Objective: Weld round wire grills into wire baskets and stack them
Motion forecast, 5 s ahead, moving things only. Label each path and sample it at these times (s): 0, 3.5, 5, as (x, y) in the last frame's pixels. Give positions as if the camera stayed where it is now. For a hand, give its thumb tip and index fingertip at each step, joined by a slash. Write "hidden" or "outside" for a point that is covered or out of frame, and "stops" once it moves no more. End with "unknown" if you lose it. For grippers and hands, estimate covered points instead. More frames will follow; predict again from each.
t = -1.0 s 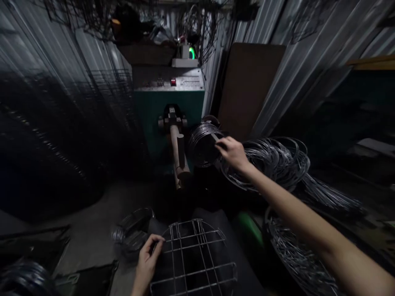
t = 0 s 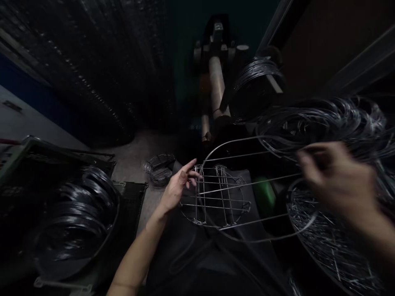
oval wire grill: (259, 189) (214, 195) (216, 195)
oval wire ring: hidden (135, 205) (216, 196)
left hand: (182, 168)/(194, 159) (106, 190)/(112, 182) (180, 188)/(179, 178)
right hand: (301, 156)/(303, 151) (239, 173)/(235, 172) (242, 188)/(239, 182)

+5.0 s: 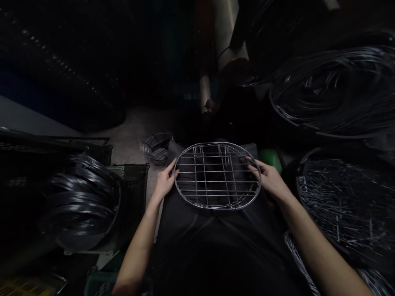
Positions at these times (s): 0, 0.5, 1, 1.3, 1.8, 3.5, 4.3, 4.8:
oval wire basket: (216, 177) (216, 176) (217, 175) (216, 176) (213, 177) (217, 158) (217, 159) (216, 148)
short wire piece: hidden hidden hidden hidden hidden hidden (236, 176) (212, 154)
left hand: (178, 171)/(175, 160) (177, 168)/(178, 160) (172, 168)/(171, 159) (178, 168)/(177, 158) (178, 165)/(178, 156) (202, 170)/(212, 137) (200, 174)/(206, 150) (197, 164)/(203, 138)
right hand: (248, 166)/(244, 159) (246, 171)/(242, 165) (261, 164)/(253, 156) (254, 164)/(248, 156) (249, 167)/(244, 157) (313, 180)/(313, 179) (238, 177)/(233, 177) (217, 166)/(207, 158)

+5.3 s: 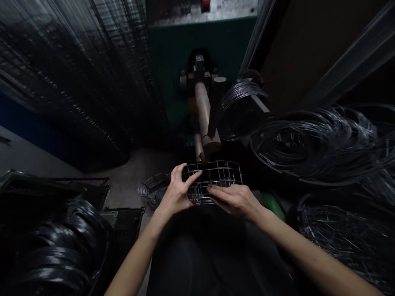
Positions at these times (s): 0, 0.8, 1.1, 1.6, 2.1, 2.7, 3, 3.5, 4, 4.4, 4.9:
oval wire basket: (212, 183) (207, 180) (206, 173) (205, 170) (202, 167) (200, 164) (198, 177) (196, 182) (201, 191) (212, 188) (209, 182)
left hand: (197, 196)/(200, 172) (193, 192)/(198, 166) (192, 183)/(196, 157) (191, 178)/(195, 152) (191, 171)/(193, 146) (188, 178)/(166, 152) (186, 192)/(164, 161) (188, 199)/(184, 177) (197, 210)/(193, 185) (208, 209)/(202, 178) (204, 201)/(199, 171)
right hand: (215, 197)/(206, 191) (211, 190)/(204, 183) (209, 178)/(203, 172) (216, 170)/(212, 170) (212, 161)/(209, 161) (248, 216)/(249, 223) (245, 216)/(239, 205) (197, 193)/(198, 195) (208, 209)/(202, 199) (220, 202)/(211, 192) (216, 192)/(207, 185)

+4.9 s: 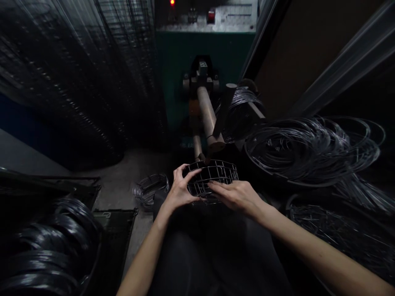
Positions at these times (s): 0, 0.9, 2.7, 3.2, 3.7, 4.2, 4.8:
oval wire basket: (210, 181) (208, 174) hidden (216, 193) (215, 193) (203, 189) (207, 185)
short wire piece: hidden hidden hidden hidden (232, 206) (207, 191) (210, 187)
left hand: (205, 200)/(200, 170) (202, 186)/(197, 159) unknown
right hand: (216, 190)/(208, 184) (211, 177)/(205, 172) (310, 217)/(305, 216) (305, 207)/(304, 215) (240, 213)/(235, 211) (215, 201)/(207, 196) (217, 197)/(209, 192)

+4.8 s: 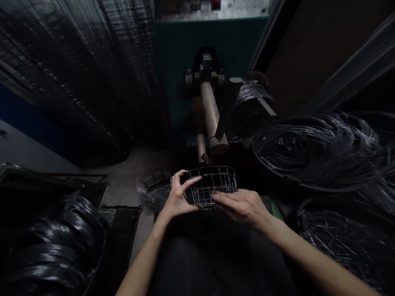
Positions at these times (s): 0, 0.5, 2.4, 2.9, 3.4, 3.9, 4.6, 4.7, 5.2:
oval wire basket: (209, 187) (207, 181) (204, 166) (203, 197) (207, 193) (209, 186) (209, 184) (208, 183) (207, 181)
short wire piece: (212, 191) (209, 179) hidden hidden hidden hidden hidden hidden hidden
short wire piece: hidden hidden hidden (221, 206) (208, 198) (210, 194) (212, 186) (211, 184) (210, 177)
left hand: (197, 205)/(199, 178) (199, 194)/(197, 168) (192, 182)/(170, 158) (196, 216)/(190, 181) (203, 210)/(202, 182) (206, 204)/(205, 177) (204, 201)/(204, 173) (203, 200)/(203, 172) (202, 195)/(201, 167)
right hand: (219, 202)/(211, 196) (216, 190)/(209, 184) (258, 201)/(249, 205) (233, 219)/(226, 208) (214, 211)/(209, 202) (212, 204)/(211, 198) (218, 197)/(212, 194) (218, 195)/(211, 192) (214, 190)/(209, 185)

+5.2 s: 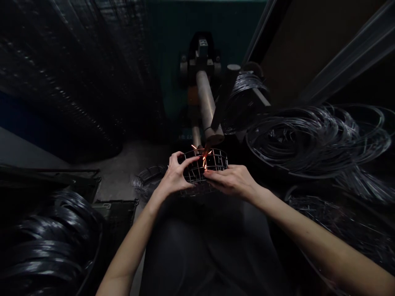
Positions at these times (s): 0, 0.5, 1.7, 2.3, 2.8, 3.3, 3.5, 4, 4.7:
oval wire basket: (202, 171) (200, 166) hidden hidden (203, 177) (211, 182) (209, 183) (208, 176) (206, 171)
short wire piece: hidden hidden hidden hidden (308, 208) (216, 191) (209, 188) (205, 177) (204, 169)
left hand: (197, 185)/(197, 157) (198, 175)/(194, 148) unknown
right hand: (209, 179)/(204, 175) (210, 166)/(206, 162) (306, 235)/(309, 235) (310, 217)/(311, 216) (299, 211)/(289, 209) (222, 197)/(216, 196) (213, 195)/(209, 191) (211, 189)/(204, 184) (211, 180)/(203, 175)

